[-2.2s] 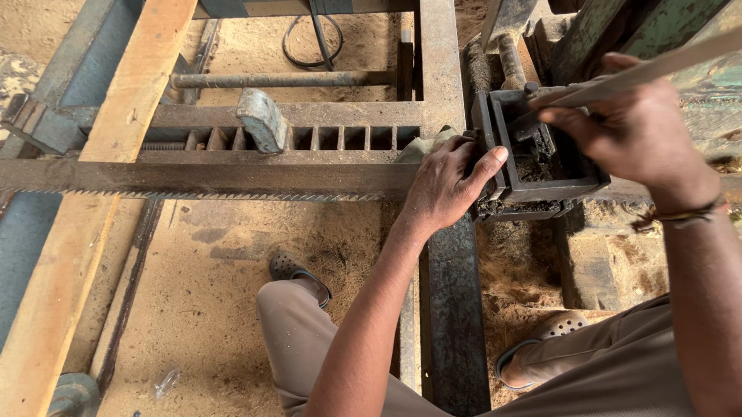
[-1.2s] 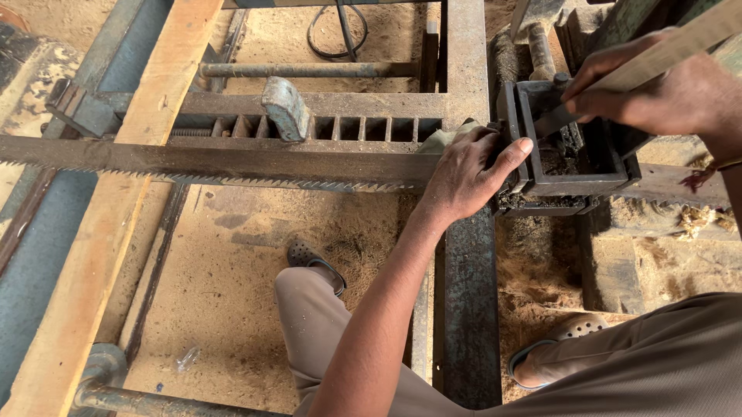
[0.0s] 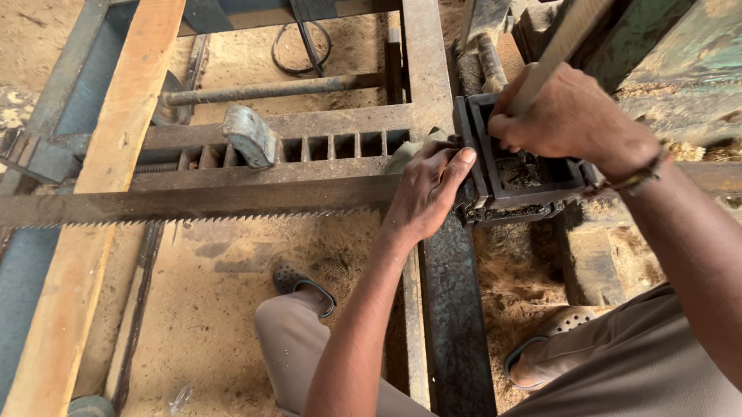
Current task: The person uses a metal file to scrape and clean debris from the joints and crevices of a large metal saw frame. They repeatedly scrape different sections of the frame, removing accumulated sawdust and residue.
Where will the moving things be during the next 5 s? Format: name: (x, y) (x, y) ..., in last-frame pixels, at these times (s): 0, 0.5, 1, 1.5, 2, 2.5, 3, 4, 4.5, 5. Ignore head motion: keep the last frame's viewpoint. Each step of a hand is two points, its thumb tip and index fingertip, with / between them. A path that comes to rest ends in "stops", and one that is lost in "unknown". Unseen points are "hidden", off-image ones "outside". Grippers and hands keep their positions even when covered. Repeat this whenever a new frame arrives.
flat steel scraping strip with a hole at one end: (559, 49) (593, 59) (626, 86) (619, 75) (603, 75) (606, 77) (615, 80) (569, 98) (550, 100) (574, 103)
right hand: (497, 116)/(502, 124) (538, 120)/(553, 122) (547, 144)/(536, 129) (530, 156)/(522, 134) (519, 156)/(516, 139) (523, 160)/(509, 157) (552, 159)/(539, 154) (513, 152)/(510, 146) (501, 143)/(502, 134) (508, 147)/(505, 138)

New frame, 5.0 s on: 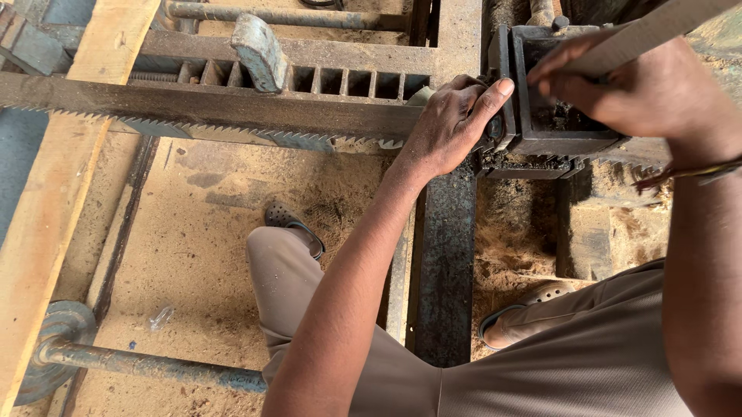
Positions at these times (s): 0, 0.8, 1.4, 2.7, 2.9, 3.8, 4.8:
flat steel scraping strip with a hole at one end: (635, 41) (660, 63) (687, 135) (693, 197) (660, 193) (620, 207) (550, 213)
left hand: (497, 94)/(482, 123) (499, 94)/(475, 130) (469, 144)/(472, 121) (505, 184)/(518, 187) (492, 185)/(506, 184) (477, 169)/(474, 150) (517, 189)/(517, 189)
right hand: (551, 87)/(549, 78) (568, 135)/(557, 129) (652, 123)/(633, 131) (651, 186)/(667, 188) (624, 175)/(634, 187) (575, 180)/(572, 186) (540, 197)/(534, 199)

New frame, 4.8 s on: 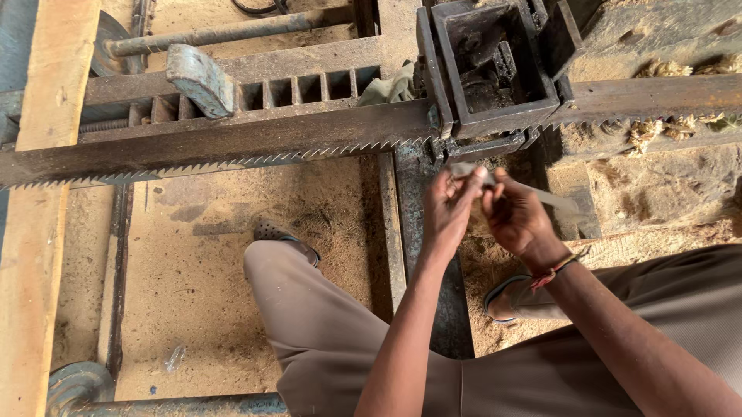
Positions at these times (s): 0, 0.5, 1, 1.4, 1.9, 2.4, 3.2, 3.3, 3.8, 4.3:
flat steel scraping strip with a hole at one end: (516, 189) (469, 187) (374, 164) (362, 210) (279, 282) (340, 108) (331, 75) (328, 70) (332, 91) (328, 82)
left hand: (477, 173)/(478, 172) (456, 170)/(459, 170) (381, 165)/(387, 165) (408, 135)/(403, 144) (337, 209)/(343, 209) (400, 63)/(405, 66) (416, 51)/(411, 33) (417, 53)/(411, 36) (410, 71)/(407, 60) (416, 78)/(410, 63)
right hand: (505, 174)/(500, 177) (479, 191)/(474, 184) (446, 236)/(434, 227) (528, 106)/(516, 88) (493, 64)/(488, 49) (517, 53)/(512, 41) (526, 54)/(520, 47) (528, 51)/(521, 45) (478, 14)/(472, 9) outside

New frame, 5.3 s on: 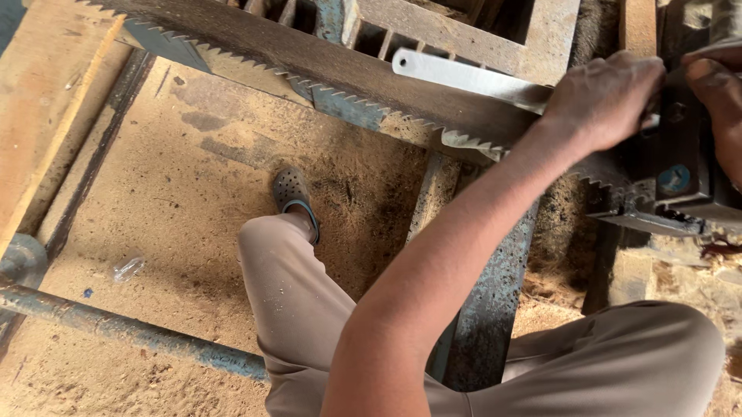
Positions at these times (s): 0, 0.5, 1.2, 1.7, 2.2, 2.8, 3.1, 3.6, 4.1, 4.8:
flat steel scraping strip with a hole at one end: (522, 93) (525, 82) (515, 69) (518, 78) (508, 64) (505, 64) (496, 61) (504, 57) (511, 70) (518, 73)
left hand: (632, 103)/(642, 84) (625, 105)/(637, 88) (629, 78)/(639, 65) (614, 89)/(633, 80) (602, 89)/(619, 66) (582, 99)/(607, 82) (589, 91)/(609, 76) (605, 83)/(629, 68) (592, 109)/(616, 88) (629, 116)/(643, 89)
right hand: (700, 75)/(690, 69) (707, 90)/(697, 86) (678, 89)/(679, 79) (688, 96)/(697, 81) (681, 97)/(685, 86) (673, 99)/(682, 95) (673, 100)/(680, 92) (677, 93)/(685, 87) (681, 92)/(691, 91) (681, 89)/(686, 85)

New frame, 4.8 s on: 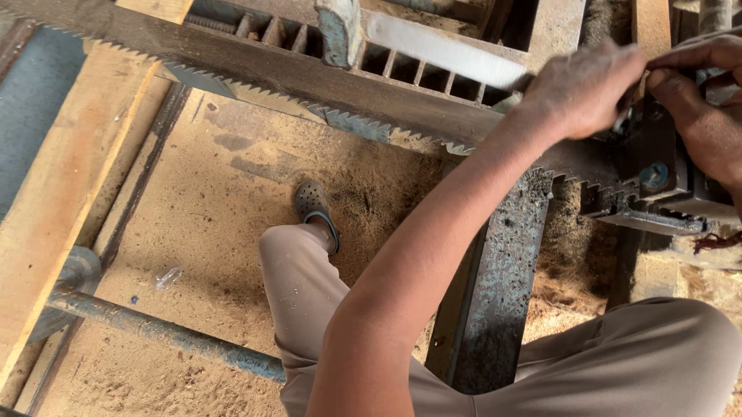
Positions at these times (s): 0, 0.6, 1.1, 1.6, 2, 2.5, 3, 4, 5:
flat steel scraping strip with a hole at one end: (499, 71) (504, 60) (459, 191) (476, 307) (572, 350) (593, 334) (579, 314) (572, 296) (579, 295)
left hand: (611, 104)/(623, 76) (599, 104)/(618, 76) (577, 103)/(570, 109) (539, 207)/(544, 206) (583, 228)/(570, 228) (596, 218)/(579, 228) (592, 198)/(572, 209) (596, 201)/(590, 217) (590, 232)/(590, 263)
right hand: (654, 75)/(659, 70) (652, 80)/(655, 72) (667, 75)/(667, 74) (600, 278)/(588, 252) (594, 332)/(572, 294) (621, 301)/(608, 286) (603, 281)/(595, 274) (610, 309)/(564, 319) (590, 303)/(562, 328)

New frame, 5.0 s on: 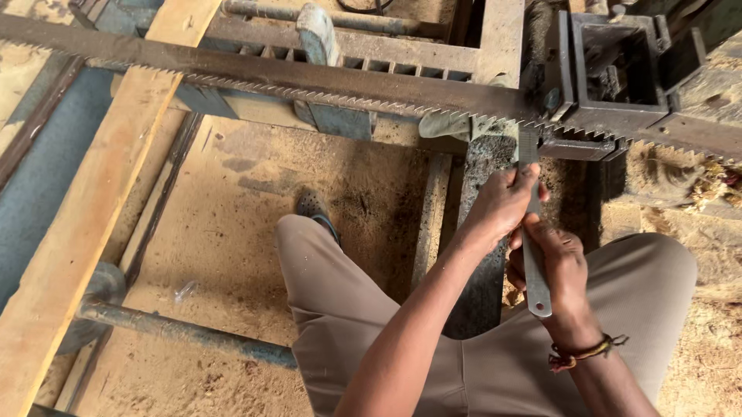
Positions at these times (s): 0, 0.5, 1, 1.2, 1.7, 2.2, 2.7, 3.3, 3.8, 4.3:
flat steel scraping strip with a hole at one end: (531, 218) (528, 215) (507, 244) (519, 246) (543, 197) (551, 200) (605, 256) (738, 294) (734, 264) (719, 356)
left hand: (533, 165)/(540, 194) (532, 168)/(541, 202) (518, 204)/(523, 237) (522, 201)/(529, 242) (557, 173)/(542, 178) (551, 162)/(559, 188) (604, 218)/(615, 228) (643, 165)/(642, 127) (601, 136)/(606, 108) (620, 191)/(607, 203)
right hand: (537, 219)/(518, 244) (526, 221)/(504, 240) (517, 269)/(496, 278) (536, 265)/(516, 277) (555, 218)/(526, 217) (566, 214)/(541, 216) (619, 289)/(627, 241) outside/(727, 262) outside/(723, 230) (691, 283)/(682, 273)

